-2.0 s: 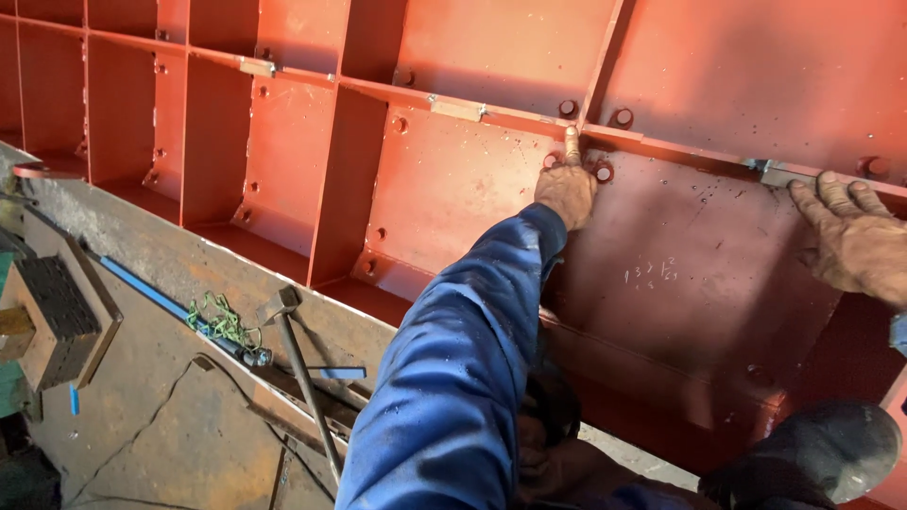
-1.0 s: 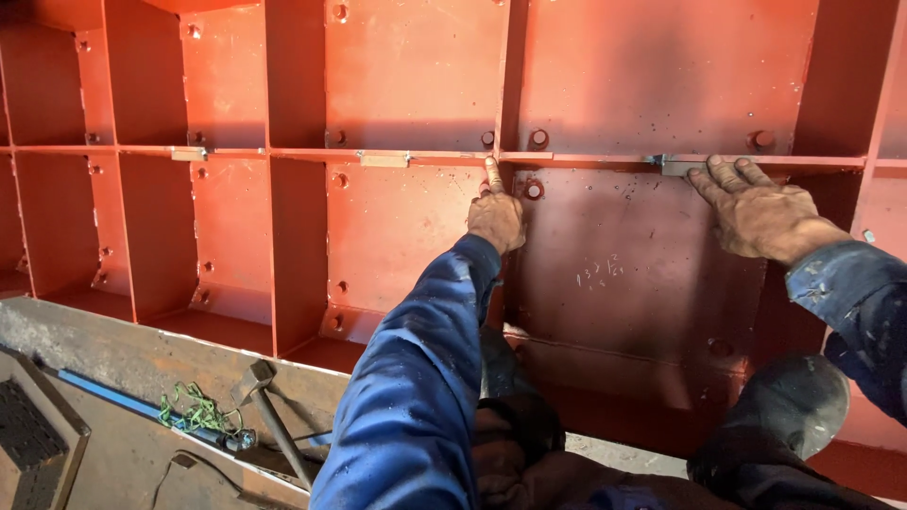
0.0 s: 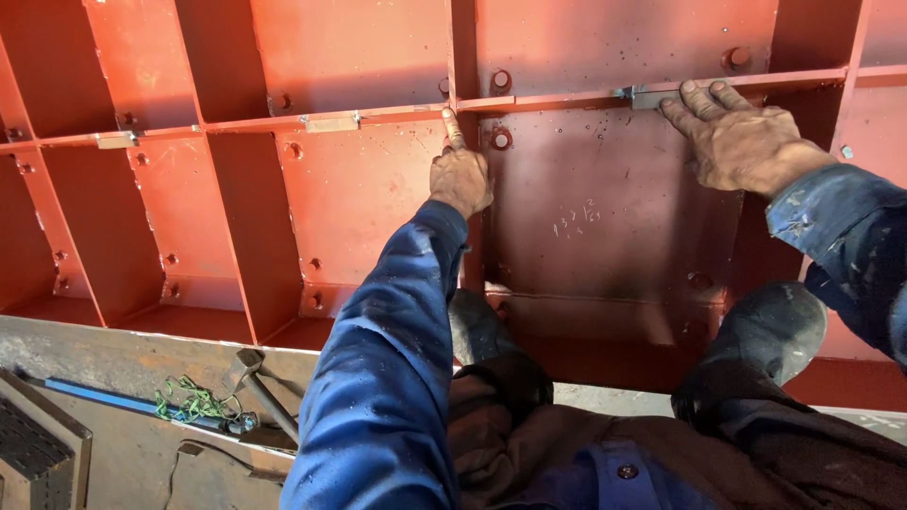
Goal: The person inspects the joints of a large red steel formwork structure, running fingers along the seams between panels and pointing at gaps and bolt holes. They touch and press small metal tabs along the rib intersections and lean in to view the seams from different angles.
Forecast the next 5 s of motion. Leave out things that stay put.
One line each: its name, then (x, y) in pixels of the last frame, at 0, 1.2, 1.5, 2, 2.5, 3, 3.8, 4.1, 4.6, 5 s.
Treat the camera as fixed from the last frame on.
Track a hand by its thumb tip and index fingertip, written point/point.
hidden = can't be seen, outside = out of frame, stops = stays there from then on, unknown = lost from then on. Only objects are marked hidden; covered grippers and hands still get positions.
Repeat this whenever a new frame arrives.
left hand: (484, 179)/(473, 175) (478, 174)/(474, 173) (476, 170)/(472, 171) (476, 168)/(468, 166) (487, 173)/(474, 165) (496, 167)/(484, 118) (516, 181)/(514, 152) (508, 176)/(512, 137) (504, 161)/(502, 103) (499, 155)/(503, 98)
right hand: (697, 166)/(667, 102) (695, 163)/(664, 98) (697, 156)/(667, 92) (691, 153)/(668, 91) (689, 145)/(663, 91) (683, 146)/(666, 76) (672, 161)/(669, 70) (680, 167)/(662, 95) (687, 162)/(672, 97) (687, 165)/(671, 100)

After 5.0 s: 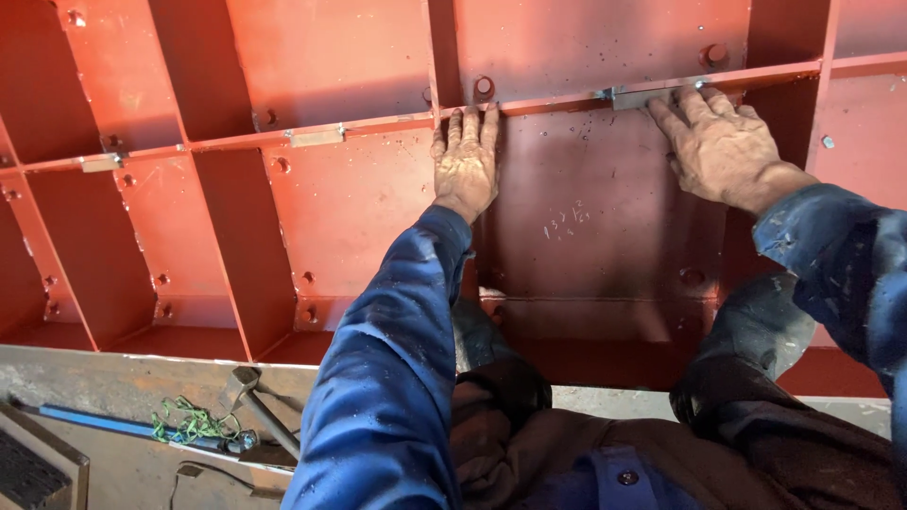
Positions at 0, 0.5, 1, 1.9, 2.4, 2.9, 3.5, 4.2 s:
left hand: (486, 159)/(488, 103) (481, 160)/(481, 134) (485, 157)/(481, 150) (410, 166)/(386, 109) (496, 152)/(523, 104) (510, 153)/(534, 108) (514, 152)/(527, 120) (519, 173)/(530, 110)
right hand: (673, 161)/(655, 98) (677, 163)/(657, 105) (674, 167)/(650, 99) (681, 169)/(663, 104) (668, 172)/(652, 104) (663, 169)/(643, 114) (670, 161)/(647, 104) (659, 177)/(642, 107)

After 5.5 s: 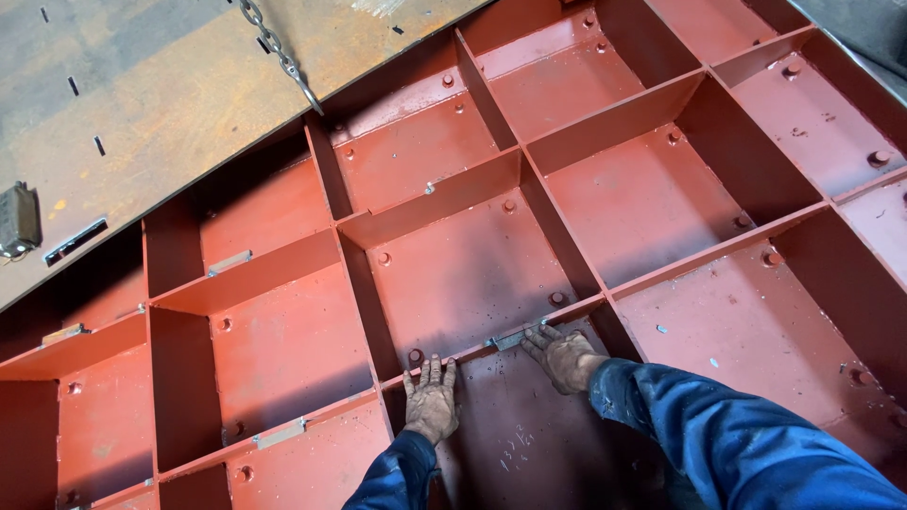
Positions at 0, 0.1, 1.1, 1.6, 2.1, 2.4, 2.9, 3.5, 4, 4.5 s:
right hand: (554, 375)/(526, 341) (554, 374)/(526, 341) (555, 373)/(524, 337) (554, 368)/(525, 336) (553, 368)/(523, 338) (550, 366)/(522, 342) (560, 371)/(530, 342) (570, 367)/(532, 336) (573, 377)/(533, 339) (569, 368)/(531, 338)

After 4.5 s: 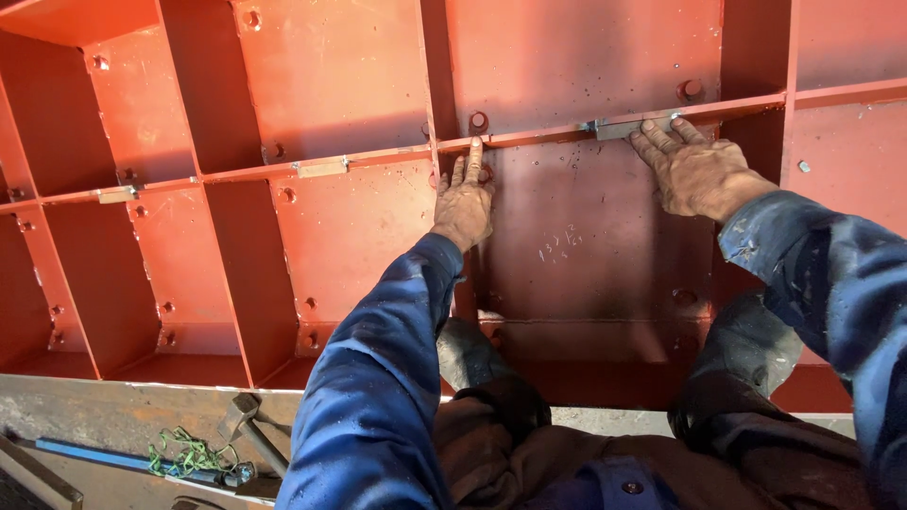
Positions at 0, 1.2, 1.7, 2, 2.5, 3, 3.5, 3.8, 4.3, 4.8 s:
left hand: (483, 216)/(491, 185) (482, 207)/(489, 198) (481, 216)/(488, 201) (482, 215)/(488, 201) (487, 217)/(487, 201) (490, 217)/(488, 199) (487, 214)/(488, 202) (487, 221)/(486, 204) (474, 181)/(461, 131) (461, 181)/(445, 148)
right hand: (670, 185)/(635, 135) (662, 195)/(635, 139) (665, 201)/(634, 141) (663, 202)/(636, 143) (661, 200)/(636, 144) (663, 200)/(634, 144) (663, 199)/(635, 143) (659, 202)/(634, 143) (633, 176)/(632, 123) (629, 169)/(642, 148)

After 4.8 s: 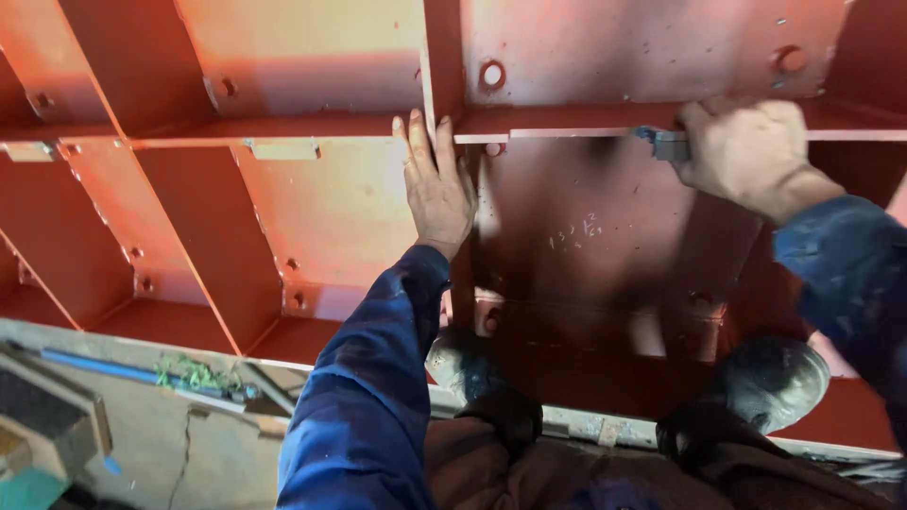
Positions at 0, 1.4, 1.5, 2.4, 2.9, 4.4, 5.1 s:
left hand: (462, 157)/(443, 117) (455, 152)/(436, 113) (449, 156)/(435, 112) (440, 166)/(433, 116) (456, 154)/(439, 121) (449, 163)/(440, 124) (443, 164)/(441, 122)
right hand: (678, 156)/(700, 128) (681, 141)/(702, 138) (687, 139)/(704, 134) (681, 138)/(702, 128) (664, 144)/(684, 134) (659, 142)/(647, 98) (660, 140)/(665, 104)

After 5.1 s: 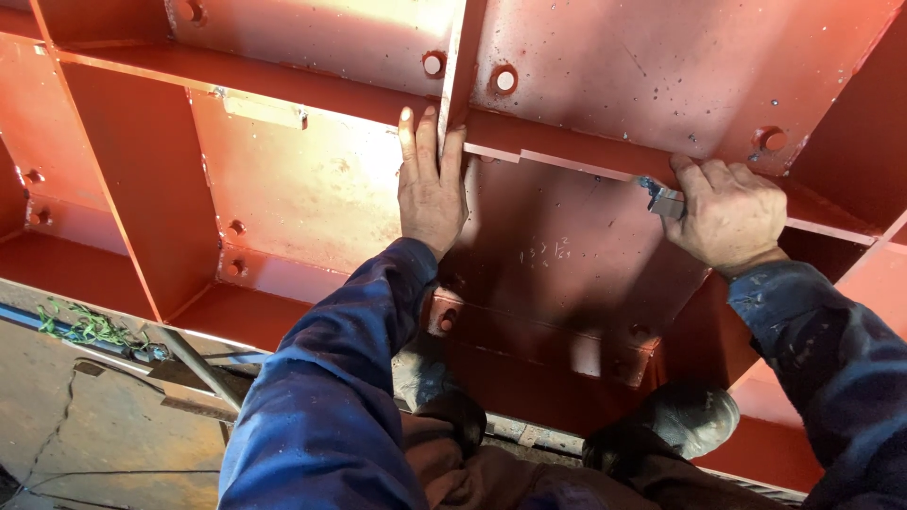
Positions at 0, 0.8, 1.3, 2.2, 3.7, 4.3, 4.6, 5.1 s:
left hand: (448, 168)/(457, 125) (451, 166)/(456, 113) (455, 169)/(460, 118) (453, 171)/(461, 116) (467, 148)/(463, 93) (485, 156)/(517, 90) (503, 165)/(519, 120) (504, 171)/(518, 126)
right hand: (667, 195)/(681, 162) (673, 189)/(698, 171) (678, 192)/(701, 173) (673, 194)/(699, 181) (677, 176)/(695, 137) (679, 229)/(677, 168) (693, 229)/(686, 162) (696, 219)/(699, 149)

